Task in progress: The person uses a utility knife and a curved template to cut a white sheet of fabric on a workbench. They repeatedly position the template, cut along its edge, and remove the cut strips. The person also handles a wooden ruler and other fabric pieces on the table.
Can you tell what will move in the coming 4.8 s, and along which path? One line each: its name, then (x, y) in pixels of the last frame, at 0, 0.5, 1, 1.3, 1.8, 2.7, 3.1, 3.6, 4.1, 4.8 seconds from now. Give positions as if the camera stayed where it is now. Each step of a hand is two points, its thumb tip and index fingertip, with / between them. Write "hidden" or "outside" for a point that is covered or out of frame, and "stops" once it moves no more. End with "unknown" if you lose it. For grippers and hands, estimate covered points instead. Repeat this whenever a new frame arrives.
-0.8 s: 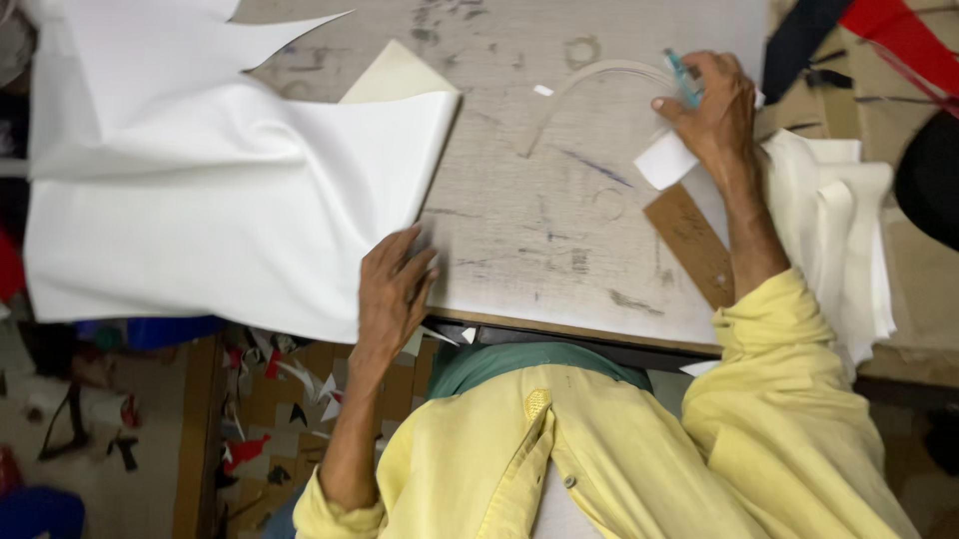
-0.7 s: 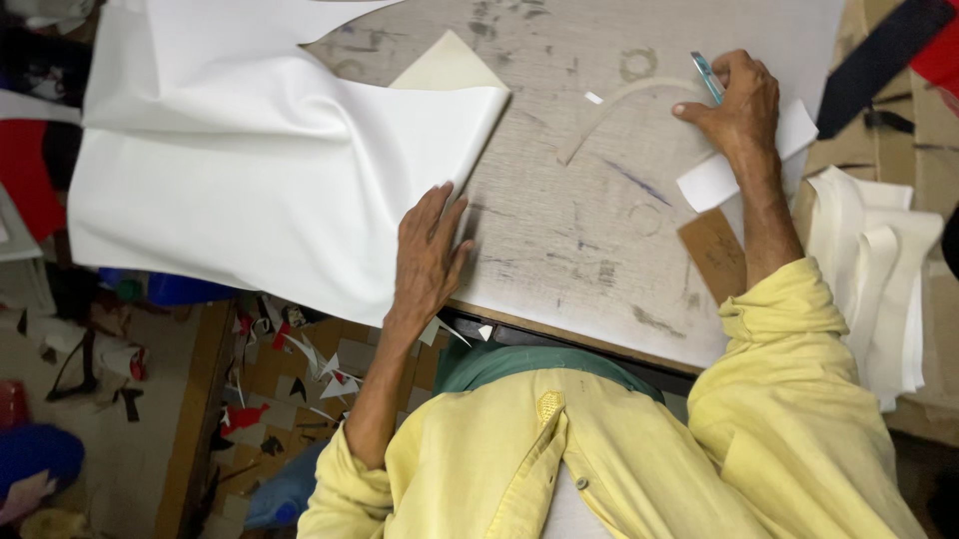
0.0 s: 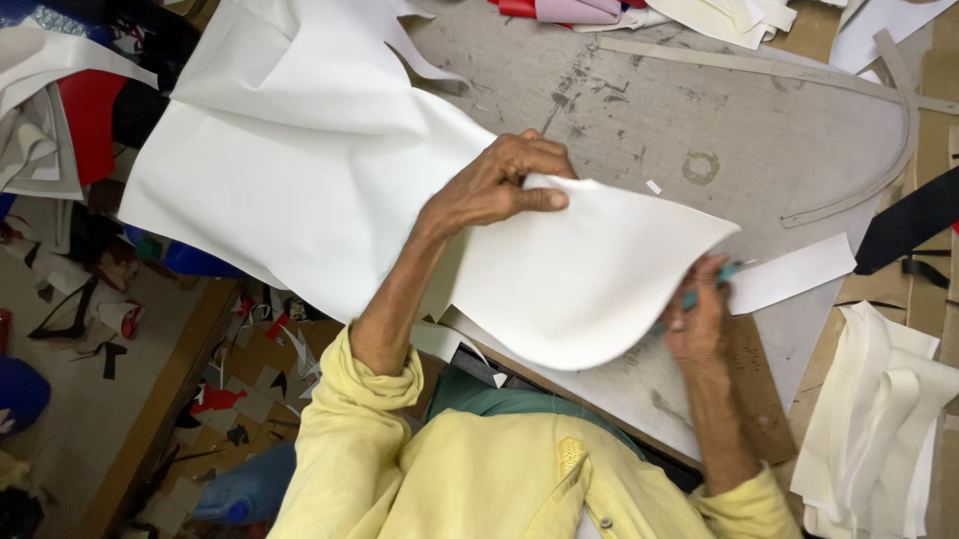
large white fabric sheet: (367, 187) (371, 197) (362, 192) (345, 179) (338, 185) (339, 173) stops
teal utility knife: (701, 290) (682, 357) (645, 349) (608, 316) (768, 427) (674, 217) (620, 296) (631, 294) (628, 290) (691, 344)
brown rectangular template: (757, 382) (757, 382) (757, 382) (757, 382) (751, 392) (556, 225) (561, 237) (567, 233) (566, 231) (577, 228)
left hand: (577, 214)/(581, 205) (555, 224)/(558, 181) (420, 171)/(417, 151) (367, 147)/(367, 88) (502, 265)/(507, 198) (472, 199)/(483, 175) (498, 233)/(520, 203) (506, 229)/(522, 189) (508, 226)/(523, 190) (519, 225)/(532, 190)
right hand: (720, 266)/(688, 259) (648, 332)/(665, 316) (630, 313)/(630, 328) (598, 297)/(597, 319) (725, 422)/(794, 419) (658, 222)/(660, 225) (603, 296)/(619, 284) (607, 288)/(621, 280) (606, 284)/(618, 278) (698, 327)/(689, 315)

